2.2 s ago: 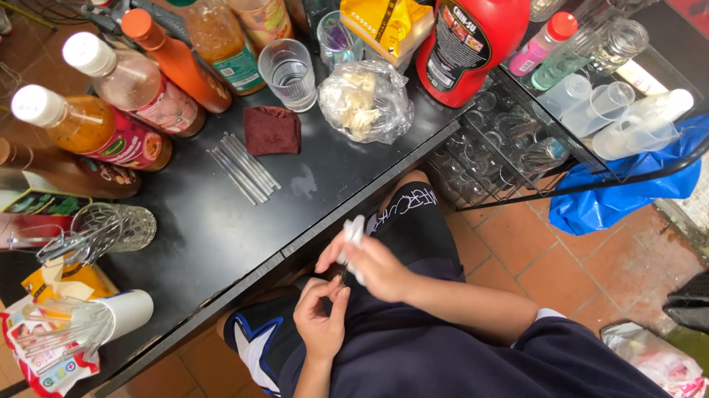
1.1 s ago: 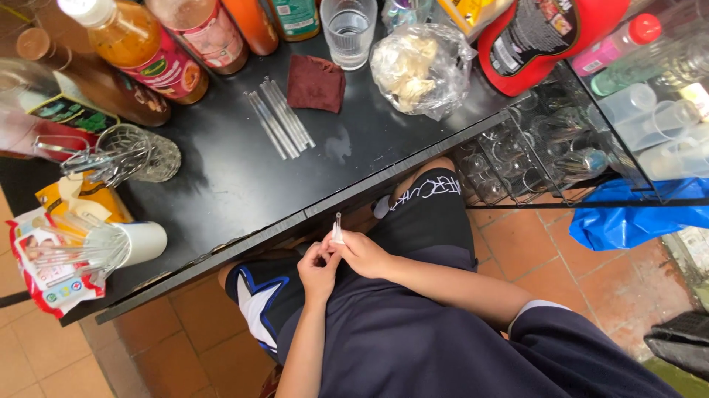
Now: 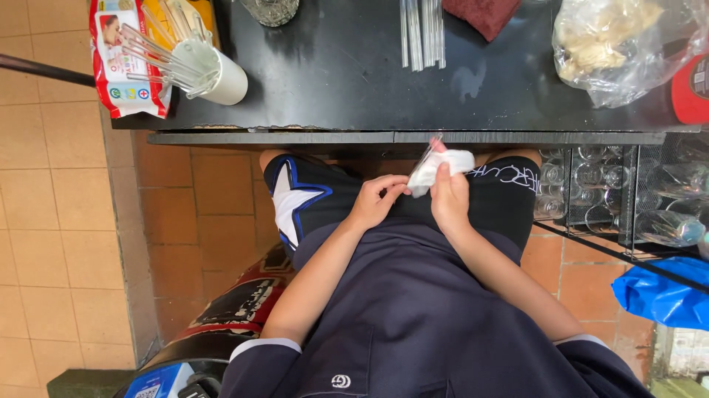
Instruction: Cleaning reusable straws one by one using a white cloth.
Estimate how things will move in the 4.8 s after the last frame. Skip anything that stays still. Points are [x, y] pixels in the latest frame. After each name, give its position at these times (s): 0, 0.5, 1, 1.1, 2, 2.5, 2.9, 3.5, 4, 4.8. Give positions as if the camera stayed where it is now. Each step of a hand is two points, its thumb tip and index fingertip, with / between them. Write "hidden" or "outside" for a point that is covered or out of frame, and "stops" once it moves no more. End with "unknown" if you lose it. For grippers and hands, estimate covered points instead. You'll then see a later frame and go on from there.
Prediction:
white cloth: [439, 168] [438, 166] [419, 203] [416, 202] [453, 157] [463, 153] [421, 175] [427, 178] [448, 163] [463, 156]
clear glass straw: [423, 163] [423, 179] [431, 176] [429, 176] [429, 165] [433, 164] [428, 156] [427, 162] [432, 162] [426, 166]
right hand: [445, 162]/[432, 144] [482, 182]/[439, 166] [426, 171]/[421, 154] [415, 182]/[412, 161] [450, 143]/[424, 148] [463, 139]/[439, 143] [417, 164]/[402, 170] [417, 170]/[403, 175] [439, 151]/[423, 159] [457, 139]/[437, 148]

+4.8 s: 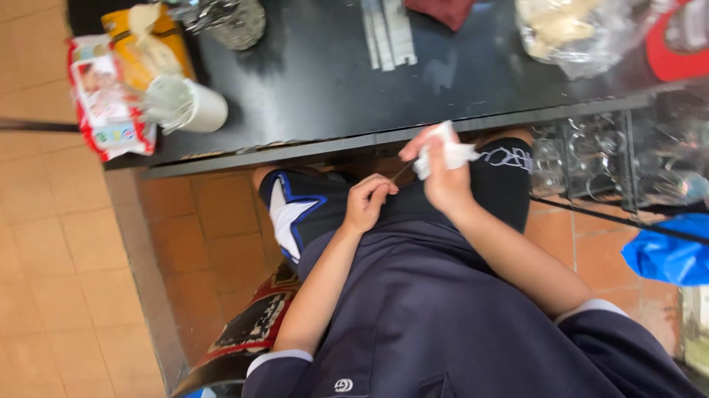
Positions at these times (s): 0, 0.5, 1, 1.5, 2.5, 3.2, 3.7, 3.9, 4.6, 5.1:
white cloth: [445, 150] [448, 153] [407, 173] [412, 171] [399, 196] [417, 186] [410, 176] [402, 180] [394, 199] [401, 211]
clear glass straw: [411, 164] [427, 164] [414, 147] [413, 150] [374, 185] [368, 182] [387, 187] [388, 184] [390, 186] [366, 185]
left hand: [387, 184]/[393, 189] [395, 185]/[399, 184] [388, 183]/[388, 179] [389, 185]/[390, 180] [370, 177]/[368, 176] [336, 174]/[336, 164] [375, 180]/[375, 169] [378, 181]/[378, 170] [384, 183]/[383, 174] [347, 170]/[343, 154]
right hand: [437, 135]/[419, 145] [438, 140]/[420, 146] [396, 168]/[386, 172] [401, 164]/[390, 170] [393, 197]/[390, 200] [406, 185]/[394, 185] [402, 183]/[403, 174] [407, 177]/[394, 173] [396, 186]/[395, 167] [392, 196]/[393, 206]

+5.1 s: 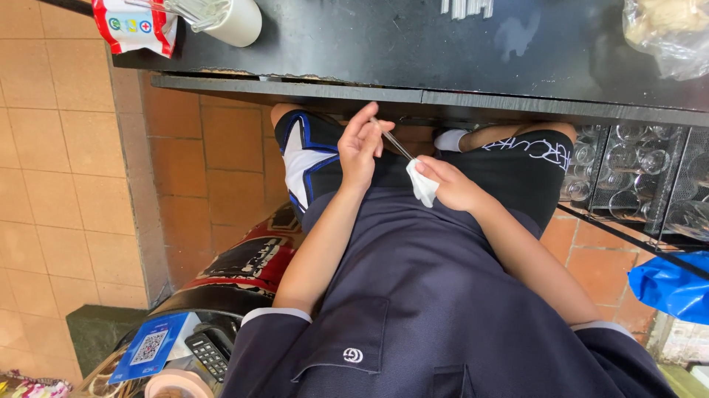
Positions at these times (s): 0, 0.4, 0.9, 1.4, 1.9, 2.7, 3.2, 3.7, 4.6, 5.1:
white cloth: [422, 182] [426, 173] [425, 179] [425, 184] [436, 187] [446, 185] [442, 187] [455, 179] [477, 176] [472, 155]
clear glass straw: [398, 145] [418, 151] [420, 152] [417, 153] [398, 134] outside stops
clear glass straw: hidden hidden hidden hidden hidden hidden hidden hidden [153, 119] [459, 139]
left hand: [376, 126]/[376, 108] [409, 145]/[410, 135] [418, 151]/[418, 141] [408, 146]/[409, 138] [358, 109]/[357, 100] [409, 62]/[413, 43] [439, 62]/[428, 39] [251, 56]/[239, 53] [134, 172]/[126, 162] [414, 146]/[412, 149]
right hand: [417, 164]/[415, 176] [422, 158]/[423, 163] [421, 156]/[414, 158] [421, 164]/[415, 175] [431, 170]/[429, 178] [451, 166]/[438, 177] [445, 168]/[434, 178] [466, 152]/[437, 162] [468, 148]/[448, 143] [462, 138]/[450, 122]

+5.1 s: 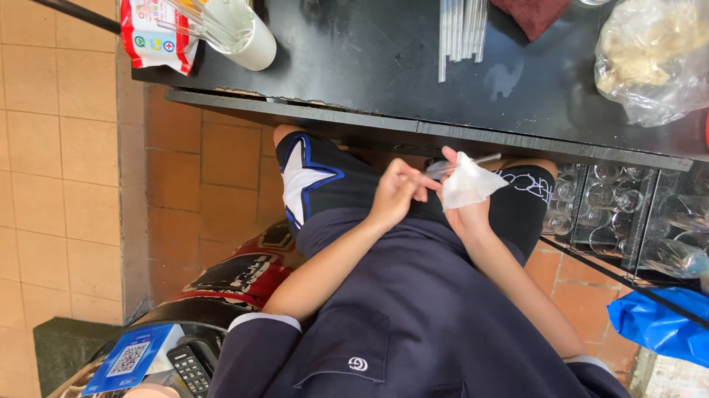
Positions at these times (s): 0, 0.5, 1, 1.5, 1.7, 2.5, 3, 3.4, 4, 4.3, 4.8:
white cloth: [469, 182] [451, 180] [489, 165] [469, 182] [500, 171] [447, 182] [503, 175] [485, 176] [474, 173] [504, 168] [479, 172]
clear glass straw: [456, 167] [464, 168] [465, 177] [470, 174] [470, 179] [461, 167] [465, 180] [458, 175] [454, 179] [466, 182] [456, 182]
left hand: [414, 171]/[412, 174] [439, 194]/[446, 197] [440, 196]/[447, 203] [439, 194]/[444, 198] [440, 197]/[439, 195] [432, 192]/[437, 187] [432, 190]/[434, 176] [424, 179]/[432, 172] [427, 185]/[436, 184] [434, 195]/[441, 187] [433, 193]/[440, 187]
right hand: [460, 166]/[449, 151] [465, 169]/[446, 166] [503, 149]/[482, 157] [469, 169]/[462, 171] [504, 157]/[494, 161] [442, 176]/[434, 177] [515, 164]/[500, 164] [495, 166]/[480, 166] [469, 171]/[463, 165] [502, 159]/[493, 160] [474, 168]/[462, 168]

